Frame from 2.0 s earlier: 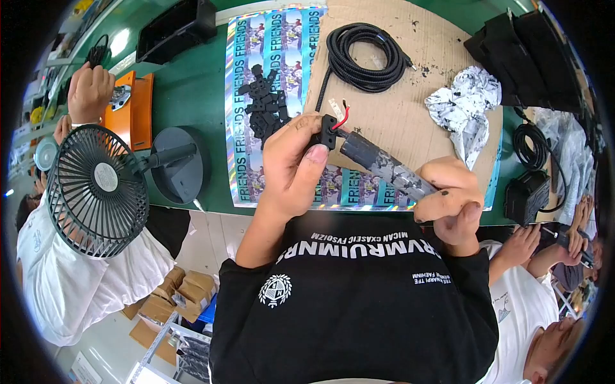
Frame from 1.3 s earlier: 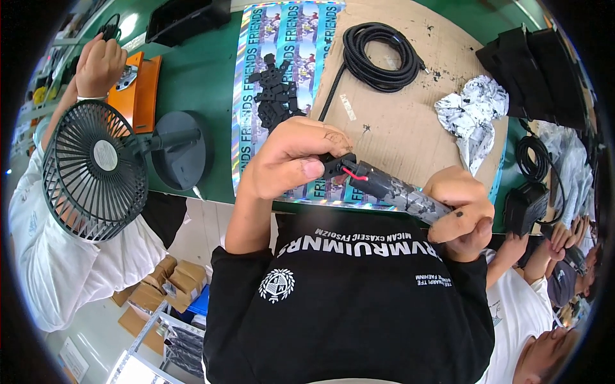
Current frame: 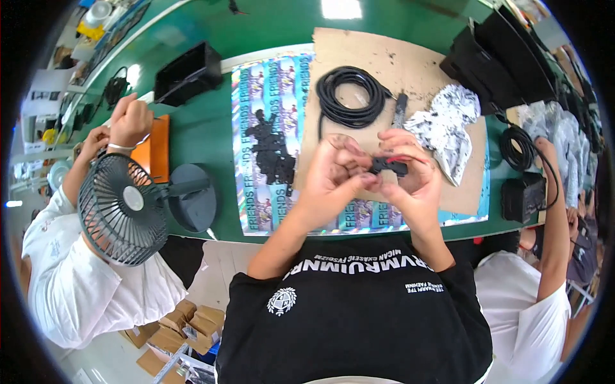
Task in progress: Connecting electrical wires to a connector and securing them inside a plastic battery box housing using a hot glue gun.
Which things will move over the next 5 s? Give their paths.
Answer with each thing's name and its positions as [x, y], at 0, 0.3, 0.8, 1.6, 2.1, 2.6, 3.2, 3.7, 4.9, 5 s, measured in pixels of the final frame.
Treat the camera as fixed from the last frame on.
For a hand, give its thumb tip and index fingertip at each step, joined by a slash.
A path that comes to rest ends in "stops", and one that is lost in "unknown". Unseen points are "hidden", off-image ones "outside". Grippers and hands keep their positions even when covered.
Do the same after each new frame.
coiled black corrugated cable: [351, 96] [354, 99] [364, 105] hidden hidden [397, 93] [381, 98] [385, 97] [385, 75] [500, 104]
black plastic battery box: [188, 75] [188, 75] [213, 66] [292, 137] [297, 139] [308, 119] [300, 121] [306, 117] [265, 136] [324, 147]
small black rubber wire grommet: [388, 167] [449, 160] [425, 130] [328, 107] [324, 107] [319, 113] [297, 122] hidden hidden hidden
left hand: [368, 178]/[354, 148] [253, 68]/[239, 65] [240, 53]/[214, 43] [230, 123]/[258, 107] [248, 130]/[268, 109] [281, 149]/[274, 108] [292, 137]/[267, 104] [292, 125]/[277, 97] [238, 150]/[213, 118] [289, 150]/[288, 116]
right hand: [377, 188]/[384, 157] [460, 171]/[435, 154] [422, 145]/[419, 142] [338, 111]/[343, 102] [336, 110]/[339, 100] [335, 119]/[333, 110] [309, 131]/[306, 124] [320, 118]/[309, 99] [407, 57]/[409, 25] [517, 87]/[548, 56]

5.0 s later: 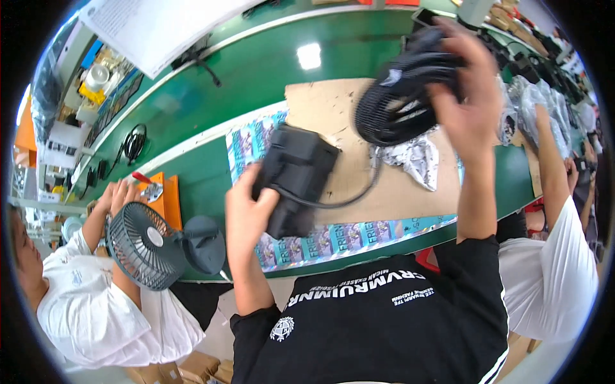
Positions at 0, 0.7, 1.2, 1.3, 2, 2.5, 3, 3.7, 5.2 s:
coiled black corrugated cable: [408, 96] [497, 108] [477, 122] stops
coiled black corrugated cable: hidden hidden hidden hidden outside [320, 70] [315, 113] [319, 107] [308, 112]
black plastic battery box: [296, 180] [470, 176] [470, 179] [462, 178] [492, 179] [512, 180] stops
small black rubber wire grommet: hidden hidden hidden hidden hidden hidden hidden [282, 213] [331, 180]
left hand: [274, 189]/[269, 163] [467, 165]/[460, 165] [451, 183]/[456, 160] [442, 192]/[448, 170] [247, 186]/[196, 132] [312, 184]/[322, 180] [226, 138]/[225, 135] [325, 277]/[334, 262] [308, 203]/[330, 201]
right hand: [430, 74]/[441, 31] [506, 106]/[508, 94] unknown

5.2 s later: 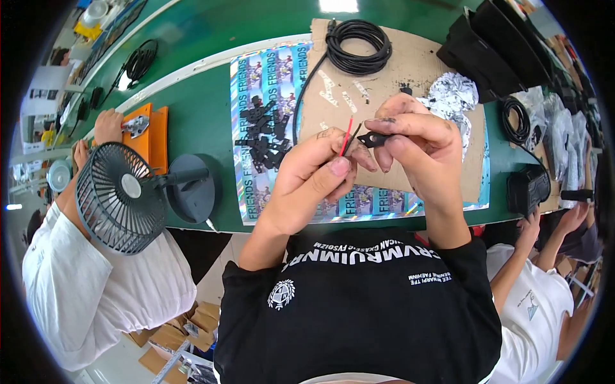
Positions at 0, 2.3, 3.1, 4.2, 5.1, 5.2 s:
gray glue syringe: [406, 91] [406, 91] [400, 124] [387, 174] [390, 180] [392, 183]
small black rubber wire grommet: [375, 139] [364, 171] [344, 155] [341, 145] [346, 153] [345, 157]
left hand: [341, 163]/[366, 164] [357, 170]/[354, 160] [342, 158]/[349, 159] [344, 159]/[337, 151] [334, 153]/[348, 150] [328, 154]/[343, 153]
right hand: [384, 145]/[373, 123] [369, 165]/[371, 150] [392, 157]/[394, 121] [456, 222]/[414, 224] [473, 225]/[420, 227] [477, 226]/[422, 231]

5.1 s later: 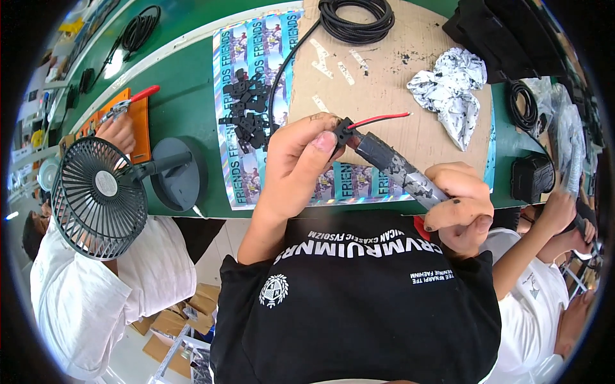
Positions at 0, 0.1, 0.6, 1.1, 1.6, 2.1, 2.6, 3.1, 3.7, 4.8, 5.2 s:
gray glue syringe: [399, 171] [400, 175] [407, 202] [400, 204] [431, 106] [420, 129] stops
coiled black corrugated cable: [357, 17] [357, 18] [353, 22] [341, 25] [398, 4] [463, 17] [436, 4] outside outside [347, 6] [358, 4]
black plastic battery box: [519, 29] [519, 29] [519, 29] [519, 29] [519, 29] [519, 29] [512, 10] [362, 34] [313, 92] [346, 97] [350, 91]
small black rubber wire grommet: [342, 132] [342, 138] [344, 186] [342, 203] [417, 133] [529, 164] [510, 155] [507, 119] [341, 63] [343, 102] [339, 95]
left hand: [328, 133]/[345, 128] [321, 135]/[339, 132] [326, 184]/[347, 176] [330, 195]/[348, 210] [399, 132]/[405, 122] [506, 77]/[516, 66] [566, 86]/[551, 45] outside [253, 68]/[238, 93] [310, 105]/[292, 82] [330, 106]/[308, 83]
right hand: [489, 226]/[426, 219] [493, 227]/[429, 224] [509, 213]/[450, 236] [492, 187]/[451, 225] [417, 146]/[431, 115] [521, 168]/[513, 145] [502, 168]/[495, 158] [491, 135]/[499, 136] [359, 80]/[368, 70] [355, 111]/[359, 107] [354, 106]/[355, 96]

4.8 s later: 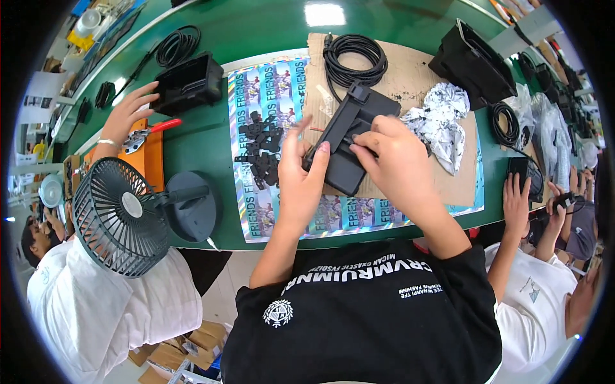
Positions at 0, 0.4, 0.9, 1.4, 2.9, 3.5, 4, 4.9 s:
coiled black corrugated cable: [356, 60] [362, 57] [351, 53] [543, 104] [486, 141] stops
coiled black corrugated cable: [178, 46] [178, 46] [178, 46] [178, 46] [178, 46] [178, 46] [178, 46] [319, 15]
black plastic battery box: [352, 137] [355, 131] [338, 135] [404, 187] [475, 203] stops
left hand: [322, 145]/[305, 124] [338, 145]/[319, 125] [316, 149]/[297, 123] [378, 157]/[388, 148] [325, 136]/[301, 112] [349, 160]/[321, 131] [354, 162]/[327, 132] [221, 22]/[254, 3]
right hand: [360, 149]/[363, 145] [358, 145]/[359, 136] [358, 71]/[343, 57] [547, 138]/[557, 120] [442, 185]/[435, 163] [286, 104]/[276, 96] [239, 35]/[214, 24] [406, 39]/[383, 16]

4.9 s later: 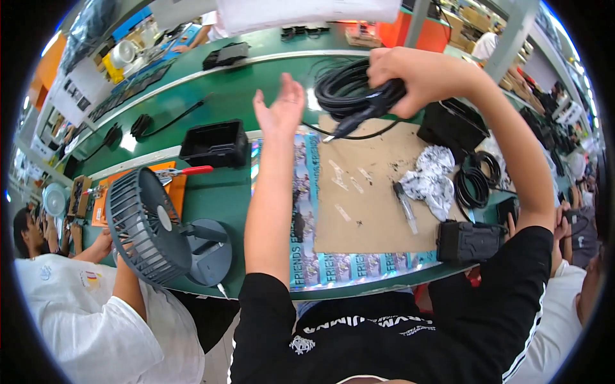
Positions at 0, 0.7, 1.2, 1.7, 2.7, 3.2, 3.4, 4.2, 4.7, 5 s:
coiled black corrugated cable: [354, 88] [492, 148] [370, 157] [375, 174] [375, 146] [370, 146] stops
small black rubber wire grommet: hidden hidden hidden hidden [369, 206] [366, 214] [366, 219] [372, 222] stops
left hand: [256, 91]/[284, 79] [302, 107]/[305, 104] [281, 215]/[267, 183] [256, 173]/[264, 159] [349, 213]/[353, 220] [352, 226]/[357, 232] [354, 224]/[355, 232] [356, 231]/[358, 239] stops
right hand: [398, 108]/[383, 92] [521, 169]/[526, 146] [390, 127]/[382, 128] [308, 231]/[303, 230] [375, 210]/[372, 203] [369, 225]/[369, 210] [369, 226]/[368, 211] [371, 228]/[373, 218] stops

